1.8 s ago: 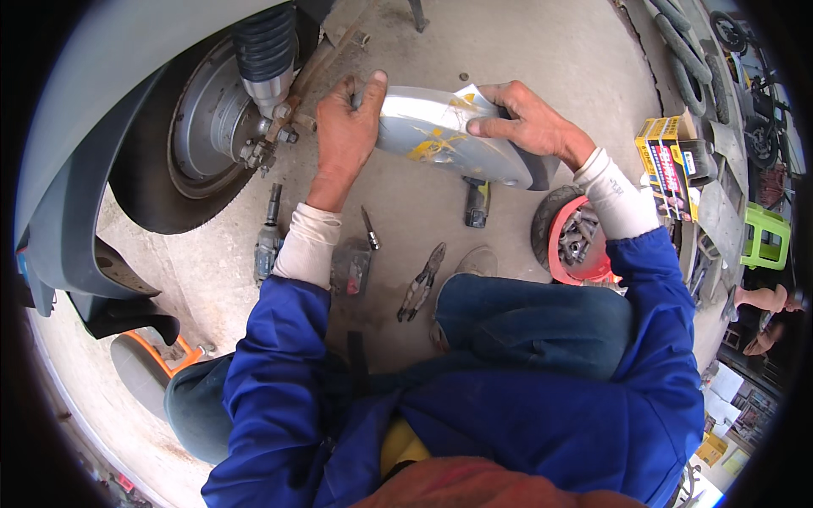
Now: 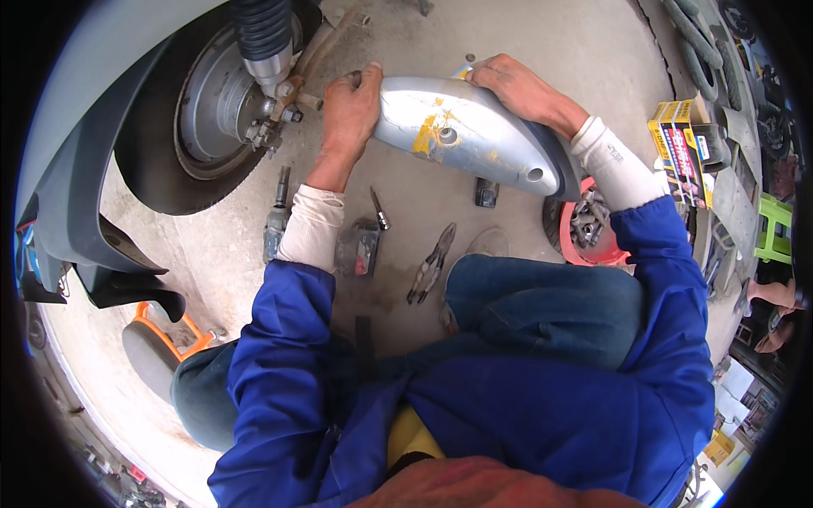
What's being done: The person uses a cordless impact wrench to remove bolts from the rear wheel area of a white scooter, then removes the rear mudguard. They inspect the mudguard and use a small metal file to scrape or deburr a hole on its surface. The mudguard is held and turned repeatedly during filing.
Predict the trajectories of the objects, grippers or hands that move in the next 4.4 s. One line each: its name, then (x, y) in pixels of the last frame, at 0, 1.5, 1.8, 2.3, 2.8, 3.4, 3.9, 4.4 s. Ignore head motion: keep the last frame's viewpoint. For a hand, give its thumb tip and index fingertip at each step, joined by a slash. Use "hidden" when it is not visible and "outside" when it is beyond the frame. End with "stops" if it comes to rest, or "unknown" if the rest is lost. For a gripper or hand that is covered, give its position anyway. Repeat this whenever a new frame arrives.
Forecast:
silver mudguard with yellow tape: (467, 133) (463, 147) (445, 162) (449, 169) (441, 169) (466, 170) (468, 187) (491, 208)
orange stool with grey seat: (161, 348) (161, 348) (161, 348) (161, 348) (169, 348) (213, 370) (389, 408) (409, 406)
left hand: (376, 63)/(371, 94) (374, 83)/(377, 112) (374, 114)/(367, 128) (331, 210)/(329, 202) (212, 357)/(197, 343) (266, 416)/(264, 416) (361, 425)/(360, 425) (370, 414)/(366, 413)
right hand: (473, 76)/(476, 93) (456, 92)/(456, 99) (442, 126)/(444, 127) (423, 125)/(430, 124) (434, 129)/(430, 118) (449, 125)/(446, 120) (452, 134)/(449, 133) unknown

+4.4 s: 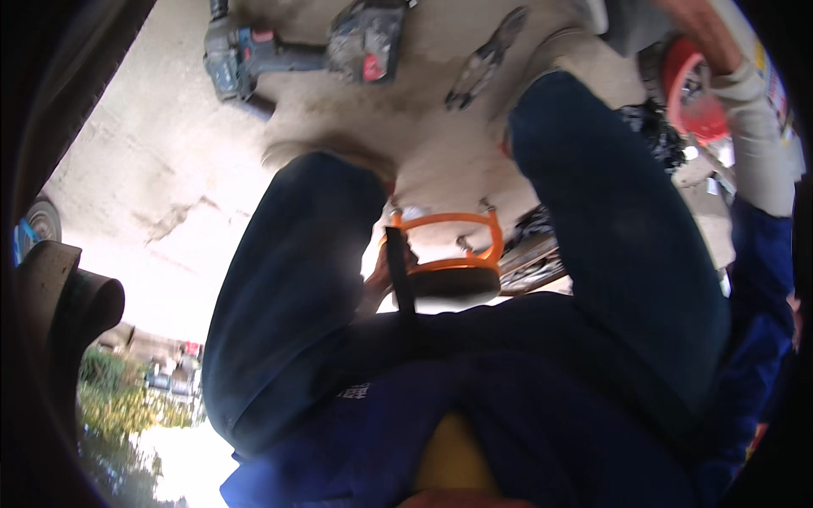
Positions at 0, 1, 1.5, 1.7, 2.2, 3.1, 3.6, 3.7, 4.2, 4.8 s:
orange stool with grey seat: (445, 258) (460, 266) stops

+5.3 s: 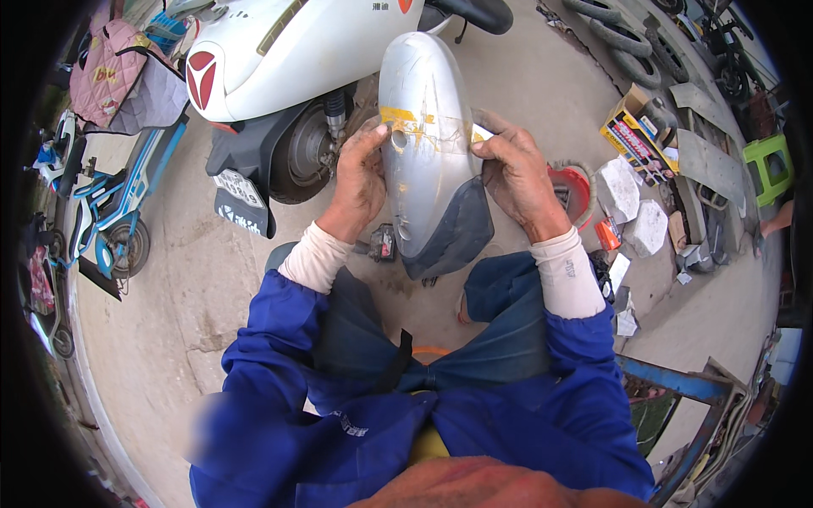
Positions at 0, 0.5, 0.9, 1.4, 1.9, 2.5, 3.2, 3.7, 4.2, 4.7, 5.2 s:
silver mudguard with yellow tape: (432, 155) (429, 151) (434, 158) (424, 164) (420, 162) (419, 161) (420, 163) (420, 159) (422, 174) stops
left hand: (381, 127)/(399, 118) (381, 128)/(398, 115) (385, 125)/(404, 119) (368, 116)/(393, 110) (363, 111)/(388, 106) (362, 111)/(386, 107) (383, 116)/(393, 110) (371, 113)/(387, 107) (347, 101)/(370, 98) stops
right hand: (477, 144)/(452, 114) (481, 139)/(457, 114) (473, 141)/(459, 113) (447, 149)/(468, 108) (413, 170)/(472, 107) (413, 170)/(467, 110) (422, 167)/(472, 115) (422, 165)/(465, 116) (417, 180)/(450, 136) stops

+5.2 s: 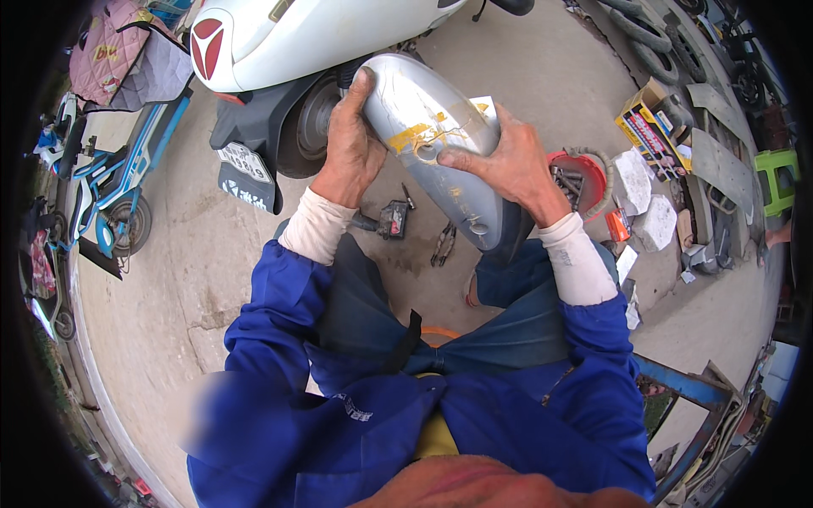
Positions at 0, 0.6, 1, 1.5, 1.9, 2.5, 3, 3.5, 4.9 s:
silver mudguard with yellow tape: (443, 152) (444, 157) (447, 160) (437, 138) (447, 131) (472, 135) (478, 139) stops
left hand: (362, 71)/(391, 70) (368, 72)/(393, 72) (368, 73)/(391, 76) (356, 75)/(381, 73) (337, 71)/(367, 62) (392, 96)/(389, 86) (396, 107)/(410, 98) (405, 116)/(419, 103) (400, 118)/(415, 99)
right hand: (440, 161)/(477, 115) (444, 157)/(472, 119) (443, 150)/(471, 120) (442, 177)/(484, 91) (515, 102)/(526, 115) (535, 87)/(549, 122) (541, 89)/(551, 120) (542, 89)/(551, 116) (542, 89)/(549, 112)

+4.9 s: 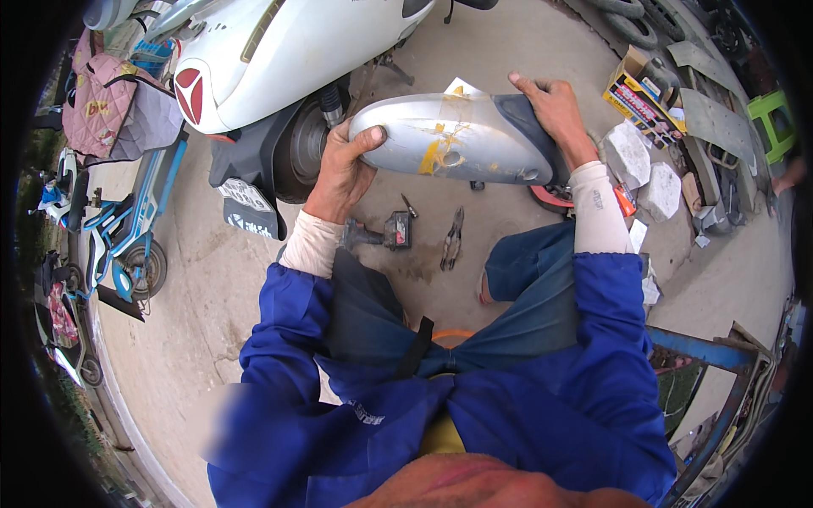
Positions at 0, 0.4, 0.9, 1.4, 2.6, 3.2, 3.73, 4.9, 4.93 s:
silver mudguard with yellow tape: (457, 137) (456, 136) (474, 162) (489, 156) (522, 173) (510, 173) (513, 173) (502, 169) (503, 170)
left hand: (376, 132)/(389, 112) (372, 115)/(391, 106) (374, 111)/(404, 103) (451, 124)/(469, 116) (529, 145)/(529, 145) (521, 142)/(517, 144) (521, 143)/(518, 146) (505, 135)/(505, 135) (504, 136)/(505, 135)
right hand: (512, 78)/(526, 99) (489, 89)/(500, 85) (482, 116)/(489, 119) (577, 134)/(583, 125) unknown

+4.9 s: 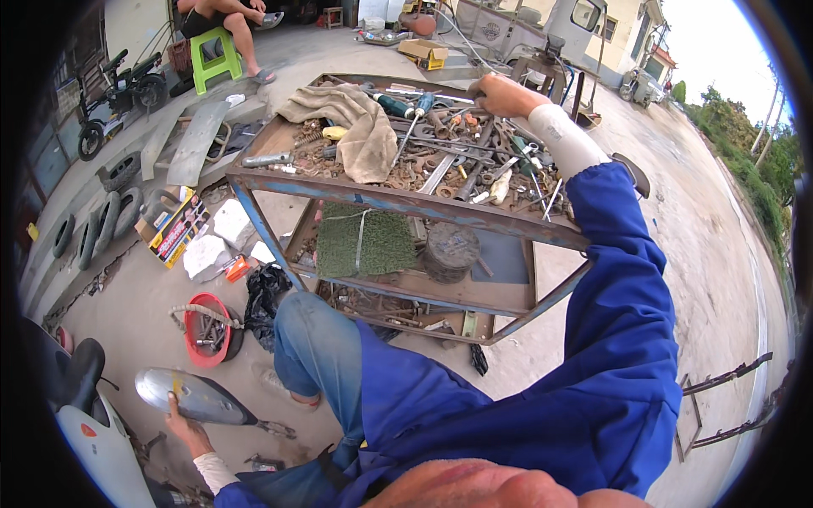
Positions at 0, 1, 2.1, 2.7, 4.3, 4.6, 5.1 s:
silver mudguard with yellow tape: (193, 396) (191, 394) (188, 390) (190, 377) (185, 380) (184, 383) (168, 370)
beige cloth rag: (351, 126) (351, 126) (335, 123) (364, 91) (354, 93) stops
small metal file: hidden hidden hidden hidden (446, 139) (447, 120) (303, 224)
left hand: (167, 394)/(171, 390) (163, 393)/(167, 389) (165, 387)/(169, 382) (166, 377)/(168, 373) (158, 380)/(162, 374) (155, 384)/(158, 376) (141, 395)/(139, 379)
right hand: (481, 103)/(472, 94) (473, 88)/(475, 83) (355, 100)/(354, 85) (414, 69)/(395, 55) (461, 150)/(451, 136) (458, 127)/(451, 115) (317, 235)/(309, 214)

